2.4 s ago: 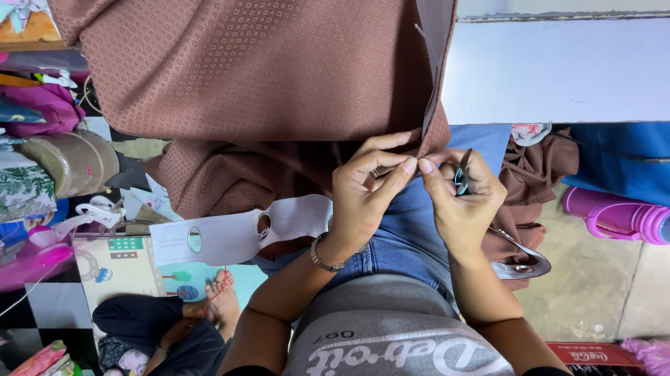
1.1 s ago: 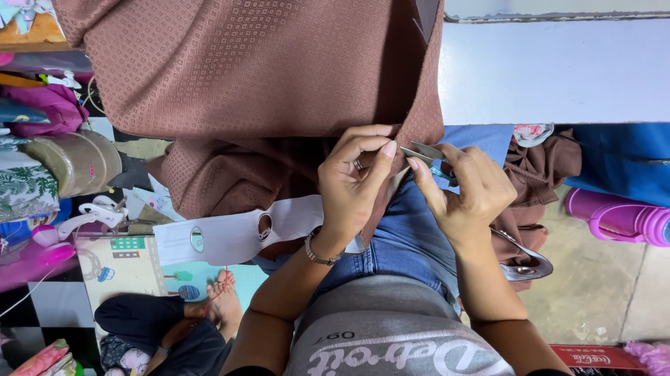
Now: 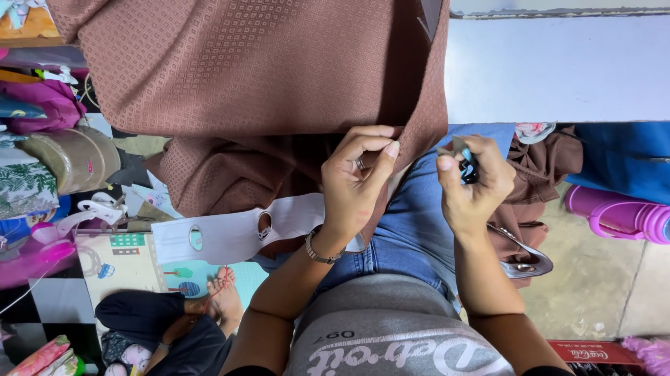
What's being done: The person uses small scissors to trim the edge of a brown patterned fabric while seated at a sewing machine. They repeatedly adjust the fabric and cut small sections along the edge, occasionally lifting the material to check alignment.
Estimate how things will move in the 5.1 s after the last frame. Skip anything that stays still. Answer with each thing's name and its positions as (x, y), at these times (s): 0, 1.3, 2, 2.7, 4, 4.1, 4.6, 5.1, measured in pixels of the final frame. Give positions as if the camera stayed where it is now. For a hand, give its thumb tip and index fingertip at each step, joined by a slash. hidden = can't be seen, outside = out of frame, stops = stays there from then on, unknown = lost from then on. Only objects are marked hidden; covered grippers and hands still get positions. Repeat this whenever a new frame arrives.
small blue-handled thread snips: (463, 160) (463, 168) (431, 179) (463, 167) (444, 161) (439, 159) (436, 153) (434, 153)
left hand: (394, 145)/(396, 144) (401, 146)/(404, 143) (407, 149)/(408, 147) (404, 150)/(406, 148) (389, 139)/(393, 137) (386, 137)/(390, 135) (386, 135)/(388, 131) (390, 135)/(394, 133)
right hand: (438, 151)/(449, 148) (428, 145)/(433, 145) (423, 144)/(425, 145) (410, 160)/(427, 149) (447, 167)/(430, 159) (427, 158)/(437, 151) (413, 149)/(436, 149) (411, 150)/(438, 147)

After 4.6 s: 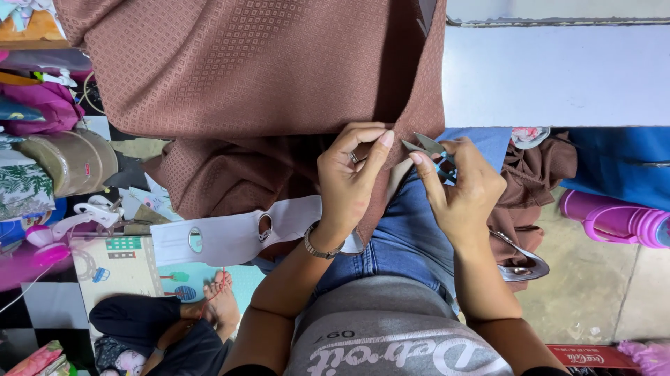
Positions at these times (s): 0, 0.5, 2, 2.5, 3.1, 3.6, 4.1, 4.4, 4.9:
brown patterned curtain fabric: (274, 102) (276, 102) (280, 103) (281, 103) (282, 102) (280, 103) (279, 102) (280, 102) (310, 65)
small blue-handled thread snips: (435, 156) (434, 156) (437, 171) (434, 171) (440, 188) (432, 166) (436, 158) (435, 157) (423, 161)
left hand: (387, 138)/(389, 134) (392, 137)/(395, 135) (401, 146)/(407, 142) (404, 148)/(409, 144) (400, 142)/(407, 140) (397, 138)/(400, 138) (398, 139)/(401, 141) (399, 138)/(402, 142) (370, 142)/(372, 142)
right hand: (413, 152)/(436, 151) (411, 152)/(438, 149) (402, 153)/(417, 144) (423, 146)/(419, 147) (427, 172)/(416, 173) (424, 166)/(419, 156) (418, 153)/(440, 154) (416, 155)/(434, 157) (397, 152)/(387, 151)

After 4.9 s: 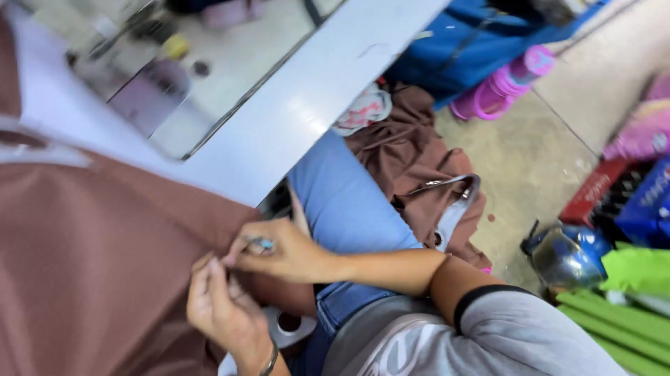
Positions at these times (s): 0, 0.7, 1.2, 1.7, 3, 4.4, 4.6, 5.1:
brown patterned curtain fabric: (105, 266) (163, 193) (83, 260) (79, 305) (85, 300) (87, 298) stops
small blue-handled thread snips: (260, 244) (278, 204) (291, 228) (263, 237) stops
left hand: (214, 264)/(219, 259) (242, 221)/(249, 219) (237, 231)/(243, 230) (219, 252)/(226, 249) (222, 251)/(231, 250) stops
right hand: (229, 260)/(228, 260) (253, 223)/(252, 220) (273, 241)/(284, 219) (247, 246)/(264, 230) stops

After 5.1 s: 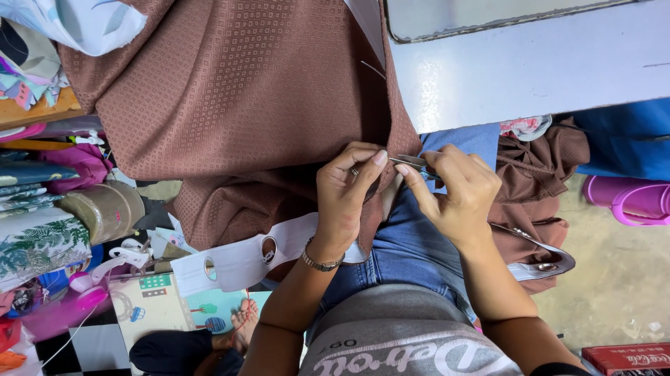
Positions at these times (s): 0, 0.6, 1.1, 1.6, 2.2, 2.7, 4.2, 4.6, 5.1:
small blue-handled thread snips: (419, 167) (421, 167) (420, 167) (424, 167) (450, 167) (435, 183) (432, 196) (429, 194) (485, 159)
left hand: (384, 156)/(389, 159) (386, 155)/(388, 158) (384, 155)/(388, 158) (383, 156)/(388, 162) (384, 150)/(390, 153) (392, 156)/(396, 161) (401, 157)/(401, 160) (407, 159)/(404, 160) (393, 154)/(394, 155)
right hand: (401, 164)/(421, 162) (402, 165)/(424, 161) (401, 165)/(422, 163) (398, 163)/(412, 160) (440, 165)/(434, 167) (392, 170)/(409, 154) (408, 159)/(410, 155) (418, 158)/(417, 156) (463, 130)/(455, 127)

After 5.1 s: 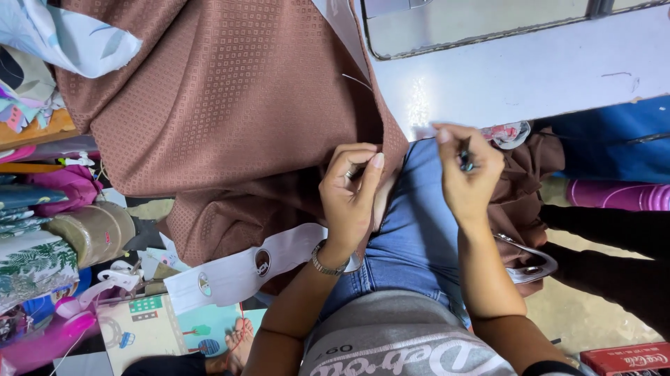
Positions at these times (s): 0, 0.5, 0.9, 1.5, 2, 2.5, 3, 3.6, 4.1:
brown patterned curtain fabric: (243, 128) (247, 122) (239, 89) (260, 76) (250, 75) (233, 84) stops
small blue-handled thread snips: (465, 159) (440, 148) (431, 51) (427, 48) (431, 50) (465, 54) outside outside outside
left hand: (378, 156)/(379, 158) (375, 139)/(372, 140) (337, 39)/(340, 38) (388, 85)/(389, 39) (376, 79)/(382, 55) (369, 78)/(379, 57) stops
right hand: (443, 133)/(435, 131) (415, 131)/(419, 124) (427, 60)/(446, 25) (390, 61)/(405, 24) (401, 51)/(413, 19) (458, 49)/(447, 40) outside outside outside

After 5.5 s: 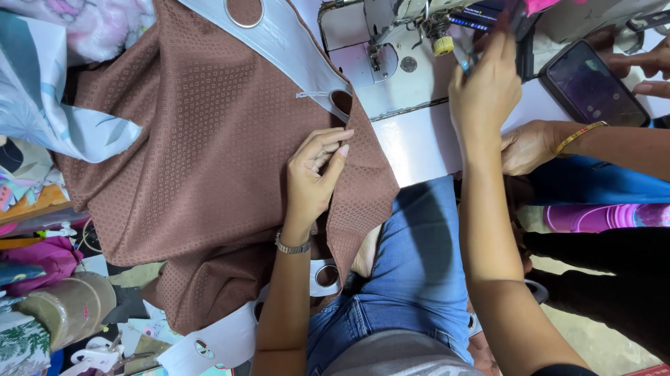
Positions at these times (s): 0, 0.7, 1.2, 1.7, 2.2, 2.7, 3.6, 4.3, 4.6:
small blue-handled thread snips: (463, 60) (421, 74) (421, 69) (424, 69) (421, 78) (458, 61) (450, 71) (444, 70) (422, 78)
right hand: (468, 65)/(489, 32) (418, 77)/(439, 67) (419, 74)/(441, 47) (422, 74)/(452, 41) (421, 86)/(439, 66) (456, 72)/(476, 60) (448, 81)/(465, 64) (433, 56)/(454, 56) (426, 85)/(434, 66)

